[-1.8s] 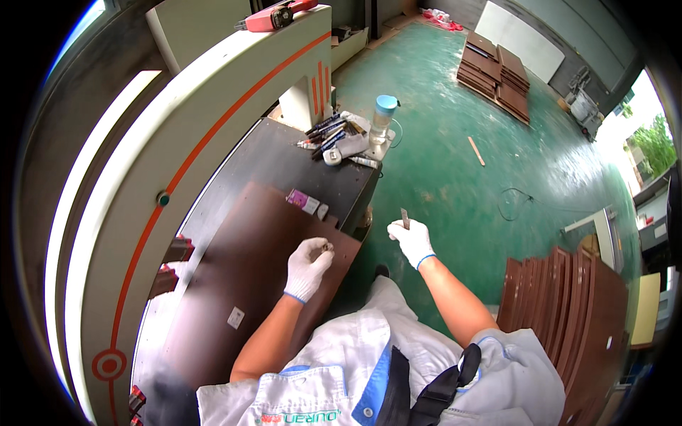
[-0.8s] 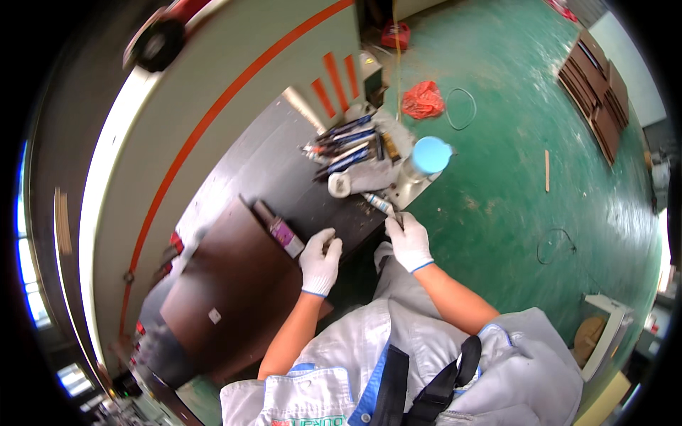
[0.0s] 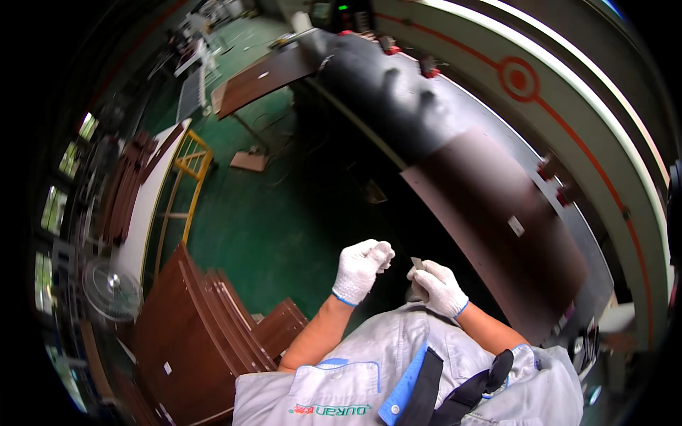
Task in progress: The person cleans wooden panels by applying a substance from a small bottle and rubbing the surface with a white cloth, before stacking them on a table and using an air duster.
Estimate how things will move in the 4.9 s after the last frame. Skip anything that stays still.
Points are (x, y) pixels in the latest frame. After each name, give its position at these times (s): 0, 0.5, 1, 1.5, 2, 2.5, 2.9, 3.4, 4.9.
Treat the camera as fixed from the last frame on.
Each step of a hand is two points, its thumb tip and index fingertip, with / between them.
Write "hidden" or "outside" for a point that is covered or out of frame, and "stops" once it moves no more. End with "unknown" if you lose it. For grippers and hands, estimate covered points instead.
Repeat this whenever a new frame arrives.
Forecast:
small metal scraper blade: (418, 263) (319, 193) (393, 142) (540, 319) hidden hidden hidden hidden hidden
air duster gun with hose: (325, 63) (325, 63) (325, 63) (325, 63) (325, 63) (325, 63) (330, 64) (339, 70) (293, 65)
large brown panel with white label: (264, 79) (264, 79) (264, 79) (264, 79) (264, 79) (264, 79) (264, 79) (254, 86) (232, 111)
left hand: (385, 246)/(390, 255) (309, 189)/(309, 195) (290, 167)/(287, 173) (346, 167)/(342, 171) (312, 221)/(304, 229) (263, 237)/(261, 240) (250, 198)/(251, 201) (226, 132)/(223, 136) (198, 155)/(196, 164)
right hand: (417, 273)/(412, 282) (327, 196)/(331, 204) (390, 153)/(385, 159) (539, 314)/(529, 309) (402, 159)/(400, 166) (307, 137)/(315, 140) (331, 73)/(345, 70) (345, 82)/(346, 84) (295, 71)/(298, 72)

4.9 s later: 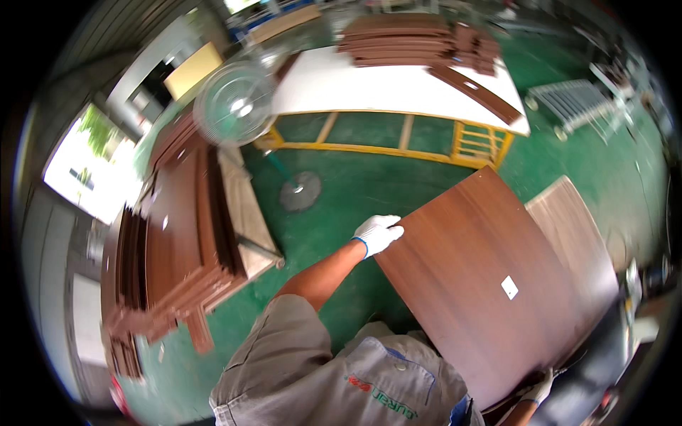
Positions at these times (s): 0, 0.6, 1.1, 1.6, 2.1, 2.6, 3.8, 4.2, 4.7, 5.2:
air duster gun with hose: (554, 373) (342, 233) (125, 230) (118, 242) (169, 300) (397, 289) (466, 189) (469, 138) (461, 113) (422, 26)
large brown panel with white label: (490, 282) (196, 304) (128, 314) (112, 285) (114, 274) (108, 271) stops
large plain brown panel: (394, 23) (394, 23) (394, 23) (394, 23) (394, 23) (394, 23) (394, 23) (396, 28) (394, 31) (379, 55)
left hand: (401, 230)/(396, 218) (174, 359)/(171, 354) (147, 405)/(148, 405) (124, 328)/(126, 331) (120, 314)/(124, 321) (153, 240)/(144, 236) (436, 72)/(438, 77) (441, 44)/(442, 49) (413, 52)/(414, 56) (357, 85)/(363, 84)
right hand: (550, 367)/(542, 375) (362, 220)/(362, 234) (135, 229)/(142, 234) (139, 243)/(142, 244) (212, 312)/(228, 306) (404, 296)/(397, 305) (454, 219)/(453, 224) (463, 174)/(462, 176) (459, 143)/(456, 154) (428, 41)/(434, 48)

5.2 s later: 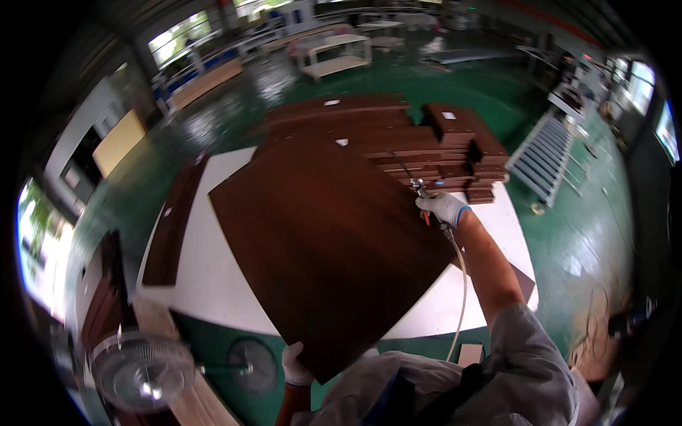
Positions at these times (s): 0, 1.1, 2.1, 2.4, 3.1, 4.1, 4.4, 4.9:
air duster gun with hose: (419, 189) outside outside outside outside outside outside outside
large plain brown panel: (325, 245) outside outside outside outside outside outside hidden
right hand: (417, 203)/(428, 219) outside outside outside outside outside outside outside

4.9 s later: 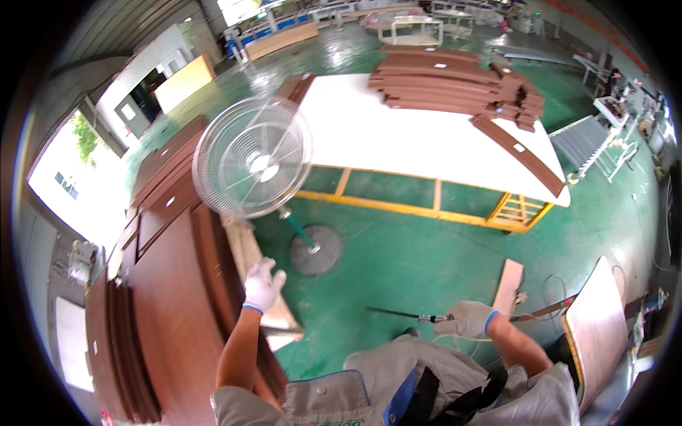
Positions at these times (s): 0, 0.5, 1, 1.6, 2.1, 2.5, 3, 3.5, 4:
air duster gun with hose: (428, 317) (502, 251) (506, 226) (528, 213) (517, 177) (546, 182) (471, 176) (479, 167) (472, 196)
narrow brown plank: hidden (440, 67) (440, 67) (442, 71) (459, 71) (455, 126) (416, 115) (344, 142) (330, 109)
left hand: (280, 275)/(271, 264) (381, 221)/(378, 222) (456, 119)/(453, 111) (439, 84)/(438, 77) (444, 79)/(447, 78) (459, 148)/(458, 150) (418, 140)/(423, 144) (333, 177)/(330, 179) (380, 60)/(373, 61)
right hand: (433, 331)/(451, 329) (497, 261)/(504, 271) (500, 234)/(502, 239) (522, 218)/(523, 220) (510, 176)/(507, 181) (543, 177)/(535, 183) (474, 183)/(473, 188) (473, 171)/(476, 177) (465, 198)/(471, 205)

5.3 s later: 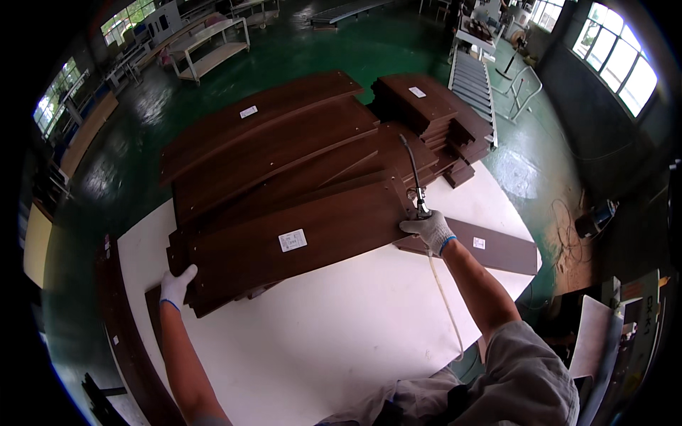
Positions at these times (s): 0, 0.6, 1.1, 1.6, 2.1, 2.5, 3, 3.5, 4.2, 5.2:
air duster gun with hose: (421, 200) (536, 270) (524, 264) (458, 295) (466, 285) (517, 271) (502, 284) (459, 188) (520, 263) (491, 245)
pair of brown planks: (293, 241) (447, 285) (464, 260) stops
short narrow brown plank: hidden (275, 199) (275, 199) (302, 220) (440, 292) (481, 273) (502, 244) stops
left hand: (192, 267)/(186, 265) (378, 281)/(365, 271) (363, 211)/(352, 206) (286, 267)/(272, 227) (427, 334)/(444, 330) (426, 280)/(417, 279) (293, 161)/(289, 139) (280, 216)/(261, 200) (389, 243)/(370, 239) (412, 311)/(405, 313)
right hand: (402, 225)/(412, 227) (522, 284)/(522, 284) (517, 269)/(521, 265) (453, 308)/(460, 302) (459, 298)/(445, 303) (501, 268)/(498, 272) (493, 286)/(490, 288) (452, 202)/(453, 208) (510, 261)/(509, 267) (491, 255)/(499, 253)

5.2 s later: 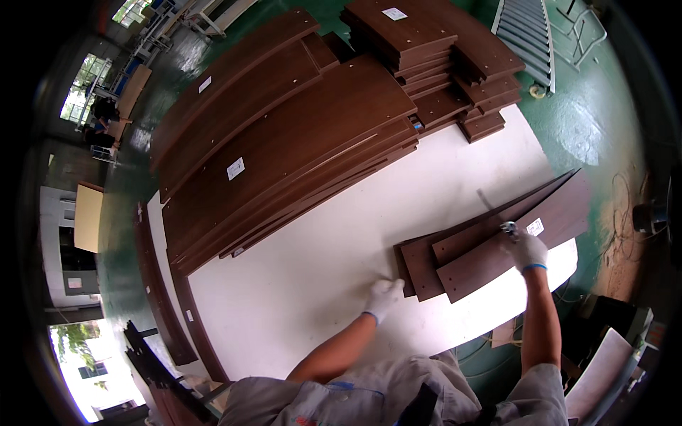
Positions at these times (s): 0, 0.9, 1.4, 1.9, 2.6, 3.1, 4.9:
air duster gun with hose: (509, 228) (502, 220) (502, 220) (502, 220) (502, 220) (502, 220) (487, 301)
long brown plank: (261, 154) (263, 166) (260, 212) (185, 271) (294, 360) (217, 395) (217, 395)
stack of long brown planks: (298, 197) (302, 208) (293, 254) (251, 254) stops
medium brown plank: hidden hidden hidden hidden (273, 195) (275, 189) (376, 328)
left hand: (398, 286)/(393, 286) (314, 272)/(318, 283) (312, 273)/(315, 284) (314, 292)/(319, 296) (297, 352)/(302, 347) (270, 309)/(276, 312) (341, 356)/(346, 343)
right hand: (504, 244)/(518, 242) (444, 147)/(447, 143) (420, 231)/(424, 222) (390, 189)/(398, 188) (443, 327)/(446, 330) (343, 219)/(357, 193) (486, 318)/(484, 324)

